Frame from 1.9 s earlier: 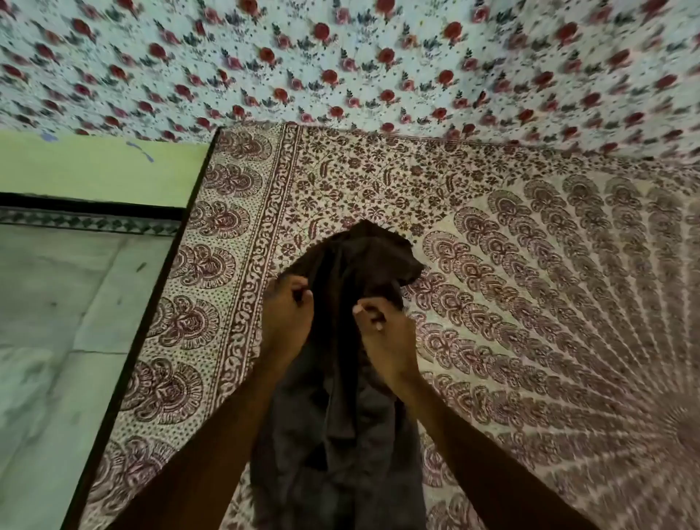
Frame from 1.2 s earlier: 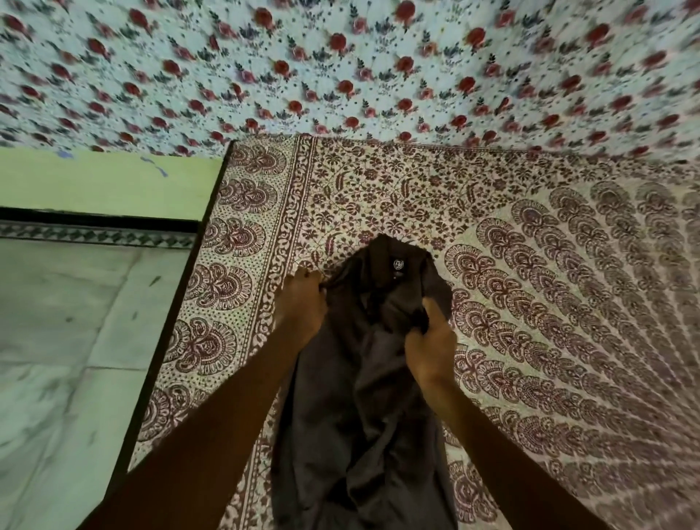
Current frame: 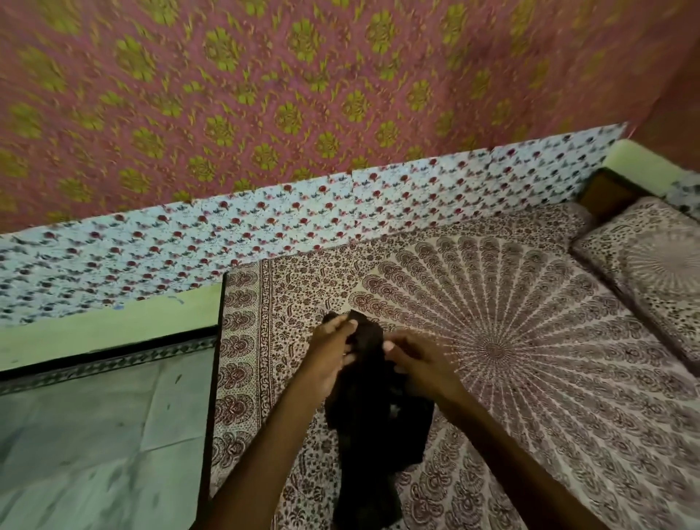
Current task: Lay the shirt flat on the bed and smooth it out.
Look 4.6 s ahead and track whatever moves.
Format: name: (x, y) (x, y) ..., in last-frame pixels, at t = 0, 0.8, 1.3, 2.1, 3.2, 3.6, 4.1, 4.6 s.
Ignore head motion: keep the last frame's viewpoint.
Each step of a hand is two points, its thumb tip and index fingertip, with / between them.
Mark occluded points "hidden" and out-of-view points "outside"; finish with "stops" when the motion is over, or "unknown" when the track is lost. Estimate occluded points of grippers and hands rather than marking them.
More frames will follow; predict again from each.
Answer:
dark brown long-sleeved shirt: (370, 421) (592, 465) (586, 440) (602, 421) (589, 444) (604, 443) (592, 407) (584, 398)
left hand: (354, 326)/(355, 319) (510, 329)/(510, 338) (565, 251)/(529, 268) (495, 324)/(495, 323) (479, 287)/(489, 284) (466, 272)/(452, 273) (445, 247)/(459, 236) (410, 288)/(443, 259)
right hand: (384, 347)/(381, 344) (649, 247)/(685, 274) (582, 273)/(577, 256) (651, 207)/(680, 237) outside outside outside outside

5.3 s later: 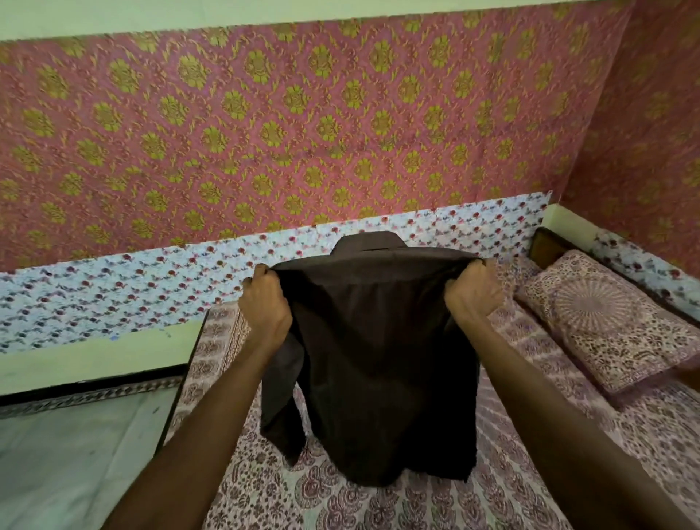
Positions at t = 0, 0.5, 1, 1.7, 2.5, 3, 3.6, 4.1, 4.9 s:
dark brown long-sleeved shirt: (377, 366) (375, 348) (364, 329) (369, 247) (407, 333) (390, 391) (379, 369) (380, 364) (380, 361)
left hand: (266, 292)/(273, 290) (282, 314)/(264, 298) (300, 290)/(297, 279) (299, 249)/(297, 247) (313, 258)/(286, 263) (332, 337)/(319, 332) (338, 321)/(331, 320) (344, 325)/(337, 319) (352, 321)/(346, 313)
right hand: (458, 282)/(466, 278) (456, 276)/(495, 264) (424, 267)/(432, 255) (436, 237)/(436, 236) (492, 239)/(510, 240) (422, 317)/(439, 316) (409, 316)/(423, 315) (405, 321)/(413, 315) (382, 316)/(388, 309)

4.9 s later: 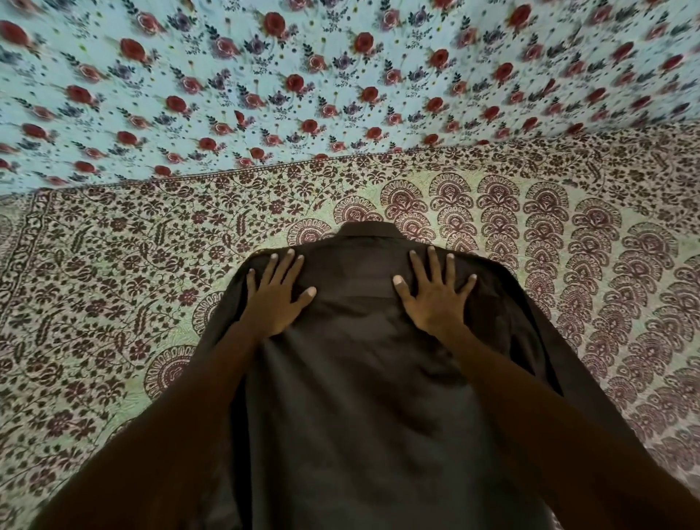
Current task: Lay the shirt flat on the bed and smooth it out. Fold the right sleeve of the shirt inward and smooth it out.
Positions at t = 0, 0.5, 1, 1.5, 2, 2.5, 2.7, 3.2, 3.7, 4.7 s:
dark brown long-sleeved shirt: (383, 410) (386, 406) (382, 421) (384, 491) outside outside outside outside outside outside
left hand: (314, 286)/(300, 254) (220, 307)/(202, 312) (198, 329)/(175, 323) outside/(148, 512) outside outside outside outside outside outside
right hand: (398, 276)/(413, 250) (275, 307)/(290, 277) (278, 314)/(295, 280) outside outside outside outside outside outside outside

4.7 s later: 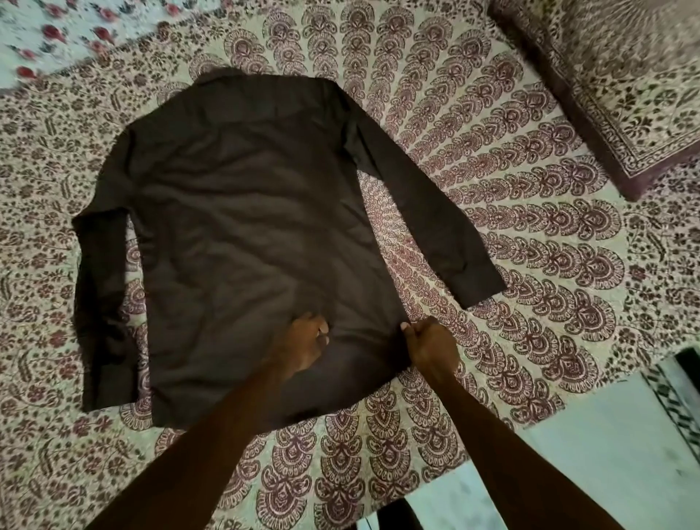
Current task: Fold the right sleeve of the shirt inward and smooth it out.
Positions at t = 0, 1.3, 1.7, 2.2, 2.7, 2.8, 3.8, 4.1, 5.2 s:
dark brown long-sleeved shirt: (257, 246) (266, 211) (265, 207) (263, 203) (264, 199) (265, 196) (298, 145) (296, 162) (272, 174)
left hand: (327, 336)/(324, 330) (347, 156)/(339, 132) (337, 125)/(328, 116) (348, 117)/(329, 87) (369, 113)/(365, 87) (391, 122)/(387, 98) (411, 134)/(395, 99) (439, 119)/(429, 95) (351, 111)/(338, 89)
right hand: (403, 322)/(417, 334) (414, 114)/(419, 98) (404, 121)/(410, 97) (396, 101)/(404, 92) (417, 119)/(432, 108) (427, 118)/(441, 112) (556, 91)/(560, 102) (497, 139)/(524, 131) (498, 126)/(523, 112)

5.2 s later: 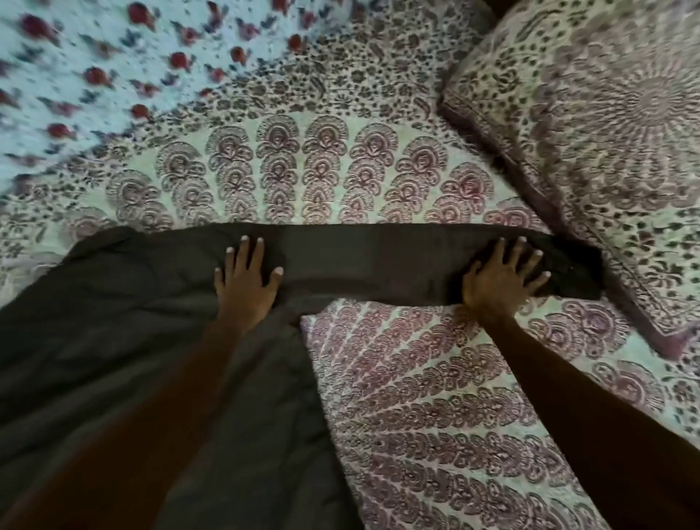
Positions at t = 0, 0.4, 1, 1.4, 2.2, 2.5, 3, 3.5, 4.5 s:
dark brown long-sleeved shirt: (159, 415) (151, 425) (151, 425) (151, 425) (151, 425) (151, 425) (191, 383) (208, 376) (201, 379)
left hand: (278, 270)/(258, 240) (270, 273)/(255, 245) (269, 276)/(255, 247) (269, 276)/(253, 246) (267, 275)/(251, 245) (279, 272)/(262, 241) (383, 257)/(358, 226) stops
right hand: (474, 267)/(503, 244) (287, 260)/(297, 230) (315, 259)/(310, 228) (358, 250)/(386, 222) (317, 267)/(327, 232) (398, 249)/(419, 219) (482, 233)/(484, 226) (496, 227)/(525, 209) (495, 235)/(516, 209)

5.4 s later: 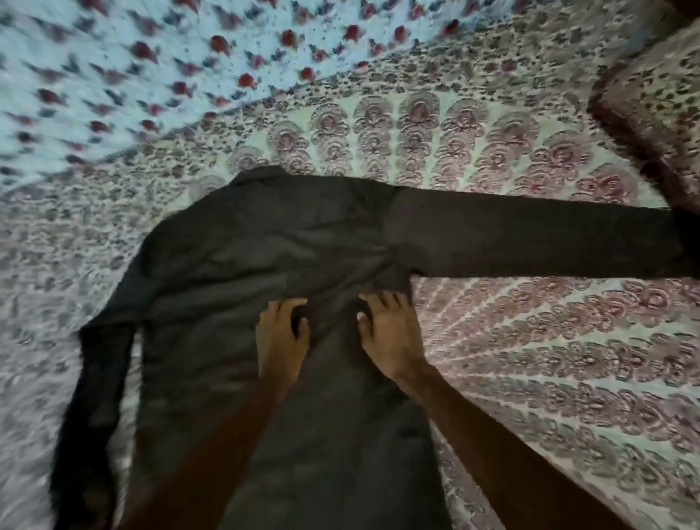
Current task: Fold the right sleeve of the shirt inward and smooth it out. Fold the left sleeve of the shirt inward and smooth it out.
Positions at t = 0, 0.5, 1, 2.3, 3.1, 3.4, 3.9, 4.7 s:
dark brown long-sleeved shirt: (279, 377) (256, 387) (182, 390) (208, 361) (195, 359) (193, 355) (244, 357) (244, 357)
left hand: (303, 321)/(302, 304) (100, 359)/(62, 347) outside (8, 372)/(24, 385) outside outside outside (96, 299)/(79, 277)
right hand: (363, 313)/(364, 293) (161, 358)/(167, 346) (110, 333)/(113, 305) (22, 380)/(58, 368) (10, 378)/outside (3, 363)/outside (14, 372)/(14, 350) (149, 286)/(169, 256)

